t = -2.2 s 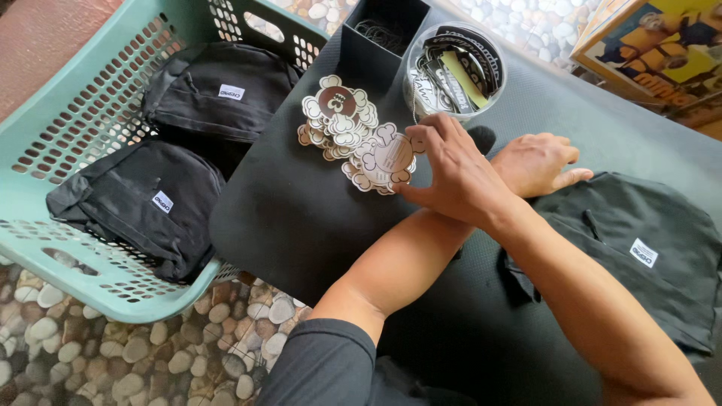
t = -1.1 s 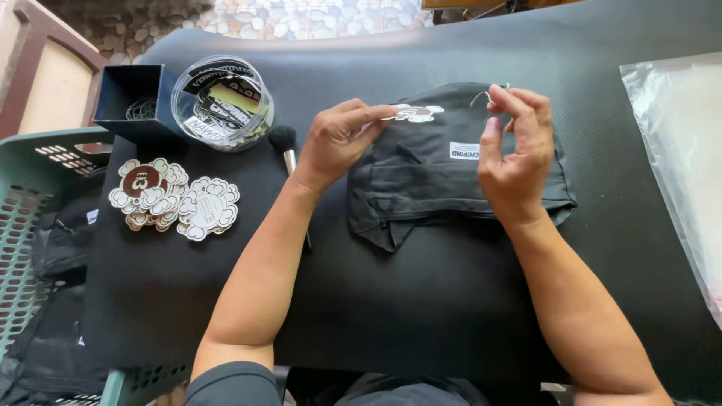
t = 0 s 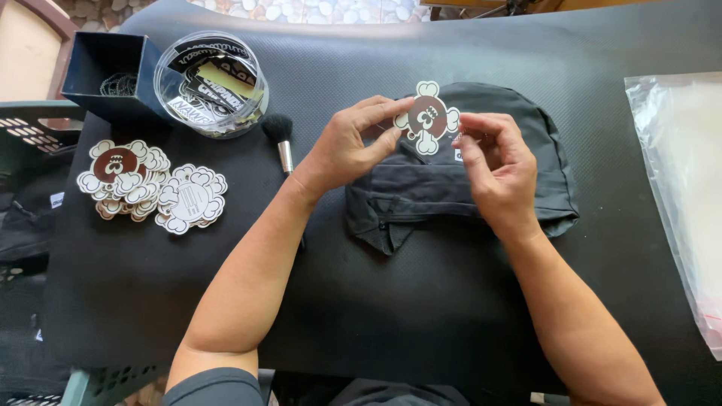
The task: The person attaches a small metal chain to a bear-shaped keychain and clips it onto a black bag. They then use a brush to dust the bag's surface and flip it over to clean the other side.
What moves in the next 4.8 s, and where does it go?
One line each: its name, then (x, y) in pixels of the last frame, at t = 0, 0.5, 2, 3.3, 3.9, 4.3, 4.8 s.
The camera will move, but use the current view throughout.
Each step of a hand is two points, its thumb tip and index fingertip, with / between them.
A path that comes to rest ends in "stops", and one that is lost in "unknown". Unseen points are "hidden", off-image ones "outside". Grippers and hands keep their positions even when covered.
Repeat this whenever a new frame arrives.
brown and white bear-shaped tag: (428, 117) (429, 116) (435, 124) (427, 134) (419, 151) (414, 165) (411, 167)
small metal ball chain: (456, 138) (443, 140) (436, 148) (423, 146) (407, 176) (399, 195) (395, 202)
left hand: (399, 129)/(413, 101) (406, 133)/(416, 107) (416, 144)/(430, 122) (421, 155)/(430, 129) (394, 189)/(415, 167) (389, 207)/(401, 190) (388, 207)/(391, 188)
right hand: (465, 133)/(463, 120) (447, 145)/(450, 138) (441, 152)/(437, 146) (428, 160)/(428, 145) (426, 175)/(424, 173) (416, 199)/(417, 175) (395, 201)/(404, 205)

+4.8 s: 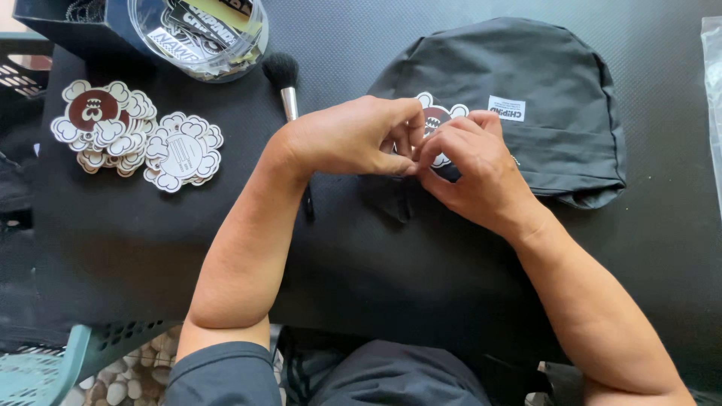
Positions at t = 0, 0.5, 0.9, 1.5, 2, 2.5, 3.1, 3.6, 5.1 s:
brown and white bear-shaped tag: (438, 124) (435, 127) (437, 128) (431, 147) (426, 146) (419, 147) (416, 146) stops
small metal ball chain: (416, 165) (423, 157) (426, 156) (406, 178) (404, 179) (390, 183) (388, 181) (387, 183) (393, 176)
left hand: (408, 170)/(412, 148) (417, 188)/(391, 166) (411, 176)/(392, 173) (386, 180)/(400, 172) (383, 169)/(394, 155) (377, 162)/(384, 153) (382, 164)/(386, 153) (380, 166)/(382, 154) (392, 187)/(404, 173)
right hand: (415, 163)/(427, 168) (433, 157)/(431, 154) (432, 153)/(438, 140) (418, 174)/(419, 174) (413, 179)/(416, 182) (405, 184)/(408, 189) (399, 186)/(401, 186) (401, 183)/(402, 187) (399, 183)/(407, 177)

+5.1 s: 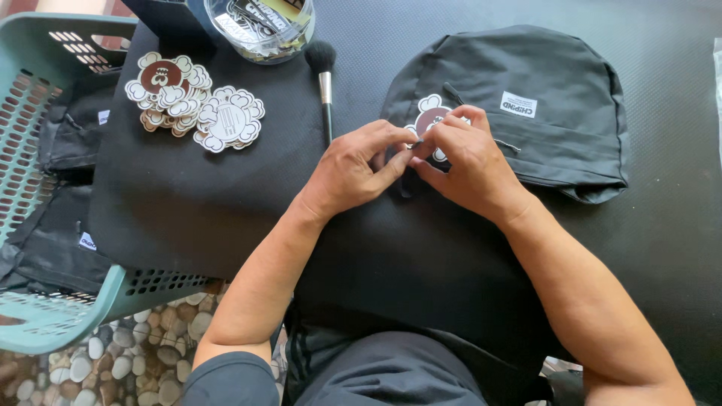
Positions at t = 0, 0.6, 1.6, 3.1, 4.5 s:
brown and white bear-shaped tag: (433, 124) (434, 125) (436, 128) (436, 149) (444, 156)
small metal ball chain: (411, 153) (410, 152) (441, 143) (430, 130) (447, 113)
left hand: (410, 155)/(422, 142) (401, 157)/(420, 144) (404, 154)/(424, 146) (424, 148)/(424, 140) (440, 141)/(441, 130)
right hand: (415, 161)/(424, 153) (415, 160)/(419, 139) (467, 138)/(474, 133) (427, 141)/(433, 136) (444, 131)/(448, 122)

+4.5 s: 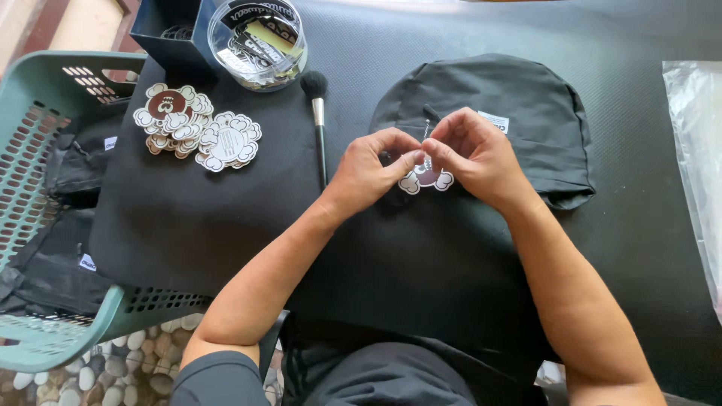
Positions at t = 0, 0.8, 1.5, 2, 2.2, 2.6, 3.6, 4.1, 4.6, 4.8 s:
left hand: (421, 156)/(422, 147) (422, 151)/(423, 142) (424, 143)/(421, 138) (426, 151)/(425, 142) (425, 151)/(424, 142) (423, 152)/(422, 144) (435, 149)/(431, 133) (428, 140)/(428, 140) (427, 143)/(424, 138) (431, 146)/(428, 135)
right hand: (424, 147)/(428, 138) (437, 132)/(442, 124) (443, 145)/(445, 104) (434, 138)/(438, 105) (430, 139)/(435, 107) (429, 143)/(429, 102) (434, 135)/(432, 126) (455, 119)/(447, 107) (430, 137)/(423, 134) (434, 131)/(429, 130)

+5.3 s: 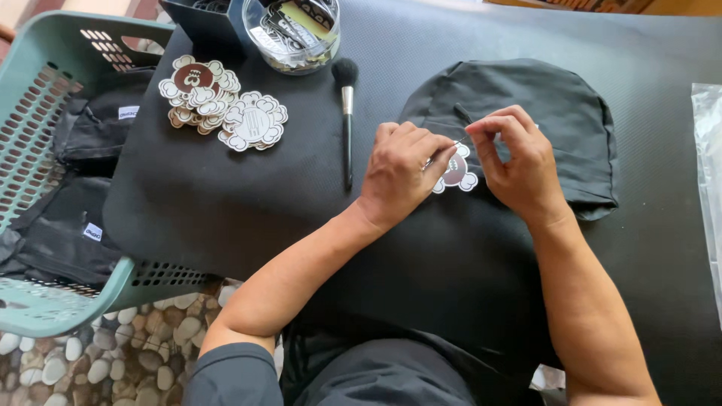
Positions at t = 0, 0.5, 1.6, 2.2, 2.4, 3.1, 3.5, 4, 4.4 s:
brown and white bear-shaped tag: (452, 169) (450, 168) (453, 167) (444, 156) (441, 145) (438, 135) (439, 138) stops
small metal ball chain: (460, 140) (454, 145) (453, 137) (454, 142) (451, 143) (460, 136) (463, 129) (449, 137) (455, 153)
left hand: (454, 148)/(451, 149) (440, 162)/(438, 159) (446, 190)/(447, 140) (444, 172)/(426, 144) (427, 143)/(423, 124) (462, 141)/(463, 132) (459, 143)/(456, 138) (456, 148)/(454, 143) (452, 158)/(451, 153)
right hand: (475, 129)/(471, 127) (475, 128)/(473, 129) (465, 131)/(461, 130) (462, 135)/(462, 135) (463, 133)/(461, 134) (469, 130)/(465, 129) (475, 128)/(466, 119) (461, 142)/(455, 138) (461, 164)/(458, 153)

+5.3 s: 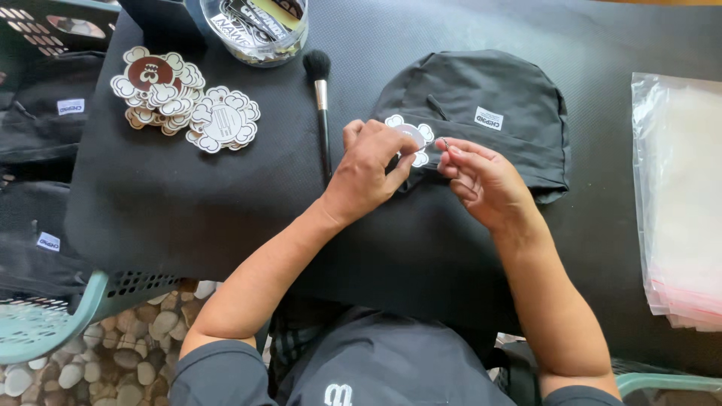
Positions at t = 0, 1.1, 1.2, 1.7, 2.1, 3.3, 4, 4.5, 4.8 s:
small metal ball chain: (430, 145) (412, 148) (412, 148) (416, 155) (413, 152) (410, 148) (409, 153) (412, 148) (414, 146)
left hand: (414, 158)/(416, 153) (410, 151)/(405, 150) (410, 150)/(404, 150) (415, 154)/(401, 157) (415, 155)/(403, 157) (411, 156)/(406, 155) stops
right hand: (452, 150)/(442, 143) (414, 161)/(412, 141) (413, 161)/(410, 142) (414, 162)/(410, 148) (417, 162)/(412, 148) (416, 159)/(416, 139) (417, 158)/(411, 149) (420, 152)/(415, 144) (419, 146)/(419, 136)

